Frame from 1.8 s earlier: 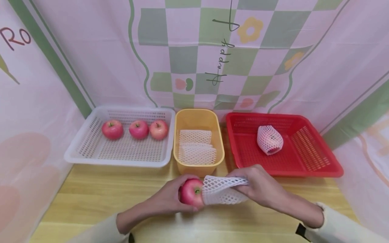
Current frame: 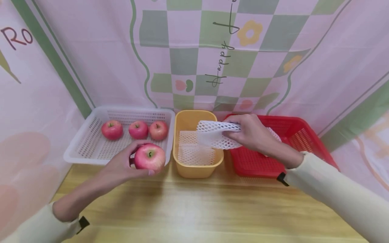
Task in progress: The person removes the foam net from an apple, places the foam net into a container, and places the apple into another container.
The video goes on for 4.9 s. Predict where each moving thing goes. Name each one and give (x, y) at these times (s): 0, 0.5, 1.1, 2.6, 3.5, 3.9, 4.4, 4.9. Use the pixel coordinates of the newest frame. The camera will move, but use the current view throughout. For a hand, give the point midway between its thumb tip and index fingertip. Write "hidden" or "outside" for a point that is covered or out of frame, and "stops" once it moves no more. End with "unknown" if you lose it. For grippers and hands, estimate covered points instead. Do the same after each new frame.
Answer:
red apple: (150, 158) (144, 141) (131, 134) (115, 139) (114, 146) stops
white foam net: (218, 134) (208, 127) (203, 126) (197, 138) stops
left hand: (161, 158) (147, 140) (132, 132) (119, 136) (120, 145) (120, 145) (120, 143) (117, 137)
right hand: (230, 132) (221, 124) (214, 123) (210, 112) (243, 112) (252, 112) (267, 116) (275, 125)

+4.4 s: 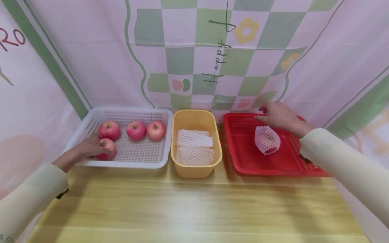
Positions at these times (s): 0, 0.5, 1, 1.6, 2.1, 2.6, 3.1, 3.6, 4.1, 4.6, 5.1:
red apple: (106, 148) (104, 150) (98, 150) stops
red apple: (267, 140) (267, 140) (267, 140) (267, 141) (266, 141) (266, 141) (268, 134) (267, 128) (266, 133) (258, 142) (250, 162)
white foam net: (267, 139) (267, 139) (267, 139) (263, 140) (262, 140) (262, 140) (263, 134) (264, 128) (263, 133) (255, 143) (249, 165)
left hand: (117, 144) (114, 138) (120, 134) (129, 135) (135, 135) (141, 137) (144, 139) (149, 141) (155, 150) (161, 158) (166, 168)
right hand: (265, 115) (273, 124) (276, 134) (276, 142) (272, 141) (269, 142) (272, 136) (271, 126) (272, 136) (264, 145) (255, 165)

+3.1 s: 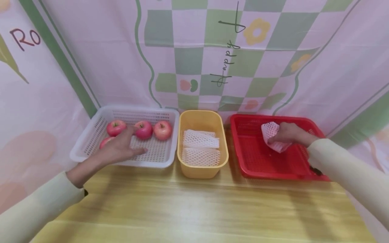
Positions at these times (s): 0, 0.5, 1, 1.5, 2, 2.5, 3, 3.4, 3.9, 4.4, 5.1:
red apple: (275, 136) (275, 130) (274, 135) (266, 144) (258, 165) (249, 187) (239, 205) (232, 210) (225, 212) (221, 212) (217, 209)
white foam net: (274, 136) (273, 130) (271, 135) (262, 144) (254, 164) (245, 186) (235, 205) (229, 210) (222, 212) (218, 212) (214, 209)
left hand: (151, 139) (156, 141) (161, 150) (167, 158) (172, 168) (179, 184) (184, 193) (192, 197) (209, 202) (218, 205) (217, 206)
right hand: (280, 138) (279, 128) (281, 138) (272, 148) (262, 168) (254, 189) (246, 206) (241, 211) (235, 213) (231, 213) (225, 210)

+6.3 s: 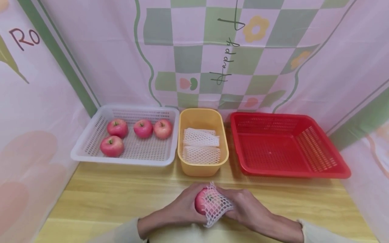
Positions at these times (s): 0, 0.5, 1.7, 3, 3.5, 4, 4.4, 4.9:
red apple: (207, 202) (199, 202) (172, 184) (146, 140) (143, 139) (141, 142) (141, 145) (141, 149)
white foam net: (216, 204) (219, 199) (230, 152) (211, 110) (201, 111) (202, 121) (199, 136) (199, 136)
left hand: (218, 203) (213, 203) (187, 184) (157, 137) (157, 137) (152, 139) (152, 141) (152, 146)
right hand: (223, 199) (234, 198) (243, 153) (225, 108) (216, 110) (212, 117) (213, 127) (210, 137)

